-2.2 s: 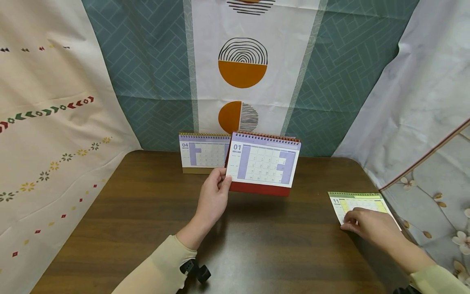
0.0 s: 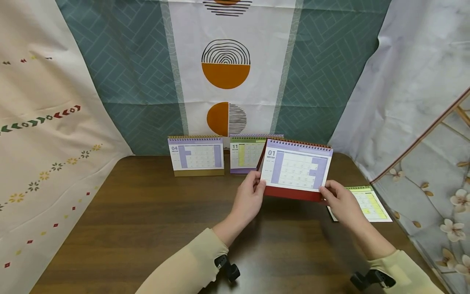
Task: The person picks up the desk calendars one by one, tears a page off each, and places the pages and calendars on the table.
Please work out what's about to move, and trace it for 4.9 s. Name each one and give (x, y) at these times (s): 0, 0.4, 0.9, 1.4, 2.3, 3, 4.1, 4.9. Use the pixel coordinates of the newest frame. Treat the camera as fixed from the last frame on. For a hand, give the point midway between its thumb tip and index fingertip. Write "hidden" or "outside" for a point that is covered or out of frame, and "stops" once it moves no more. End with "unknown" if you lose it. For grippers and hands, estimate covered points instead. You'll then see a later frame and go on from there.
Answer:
desk calendar with red base: (296, 169) (308, 167) (318, 166) (324, 165) (320, 163) (320, 158) (316, 157) (314, 155)
left hand: (263, 180) (274, 178) (283, 176) (291, 176) stops
right hand: (316, 190) (327, 186) (340, 184) (346, 180) (342, 176) (340, 170) (334, 167) (334, 166)

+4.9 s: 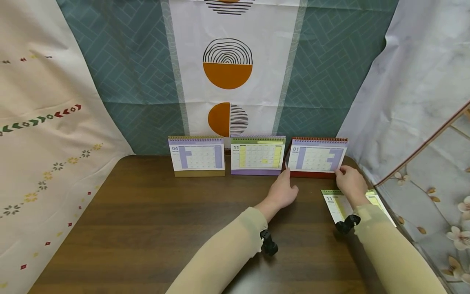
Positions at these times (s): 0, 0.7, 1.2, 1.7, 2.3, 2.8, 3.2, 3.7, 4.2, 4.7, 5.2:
left hand: (290, 176) (274, 177) (254, 173) (239, 171) (232, 168) (232, 166) (231, 166) (232, 166) (233, 168) (231, 170) (229, 172)
right hand: (337, 168) (334, 166) (317, 167) (298, 168) (282, 169) (276, 169) (276, 168) (275, 167) (274, 169) (276, 173) (278, 175)

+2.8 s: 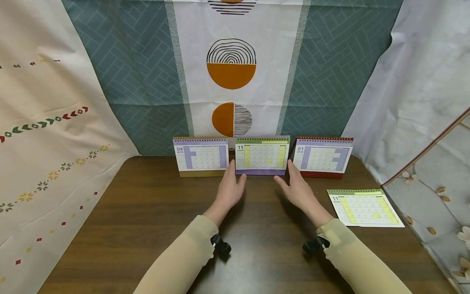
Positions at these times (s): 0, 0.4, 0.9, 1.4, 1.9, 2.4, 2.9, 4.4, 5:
desk calendar with purple base: (261, 155) (261, 155) (262, 156) (263, 158) (262, 162) (261, 163) (261, 166) (260, 162) (260, 160)
yellow-green calendar page: (261, 154) (261, 154) (262, 154) (263, 156) (262, 159) (261, 161) (261, 163) (260, 158) (260, 156)
left hand: (236, 166) (236, 166) (236, 166) (237, 168) (235, 170) (233, 172) stops

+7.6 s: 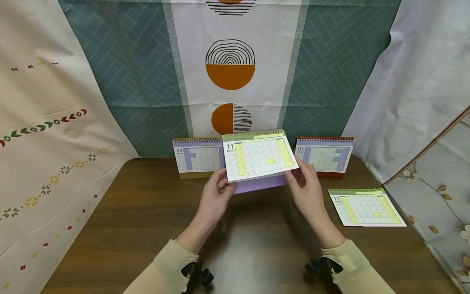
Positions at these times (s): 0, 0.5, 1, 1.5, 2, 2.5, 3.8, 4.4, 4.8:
right hand: (288, 164) (289, 164) (285, 166) (285, 165) (274, 175) (274, 171) (275, 170) (255, 176) (248, 175)

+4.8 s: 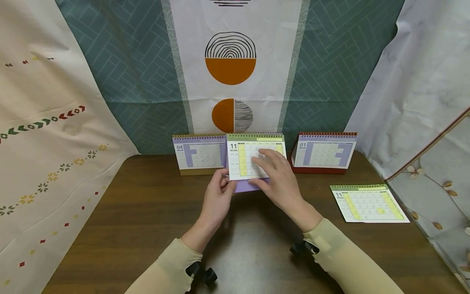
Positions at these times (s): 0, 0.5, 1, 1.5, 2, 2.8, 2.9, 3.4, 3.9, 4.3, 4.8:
yellow-green calendar page: (256, 156) (256, 155) (256, 151) (256, 152) (256, 152) (256, 151) (255, 151) (253, 150) (253, 148) (250, 145) (249, 143)
right hand: (249, 172) (248, 172) (253, 167) (254, 167) (255, 168) (253, 169) (252, 170) (251, 171) (253, 168) (253, 161) (259, 148)

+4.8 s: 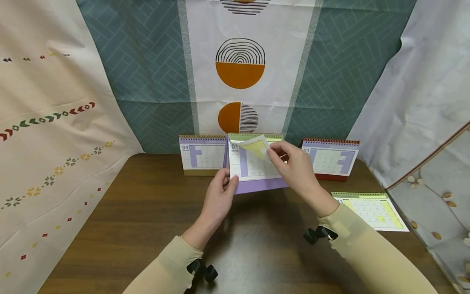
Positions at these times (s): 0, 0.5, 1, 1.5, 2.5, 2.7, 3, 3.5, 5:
desk calendar with purple base: (256, 163) (255, 163) (257, 164) (260, 165) (263, 169) (263, 169) (263, 168) (268, 170) (258, 169)
yellow-green calendar page: (256, 145) (254, 140) (258, 140) (267, 134) (302, 133) (307, 130) (324, 124) (339, 125) hidden
right hand: (266, 151) (260, 140) (262, 137) (272, 124) (311, 108) (318, 103) (344, 96) (363, 99) unknown

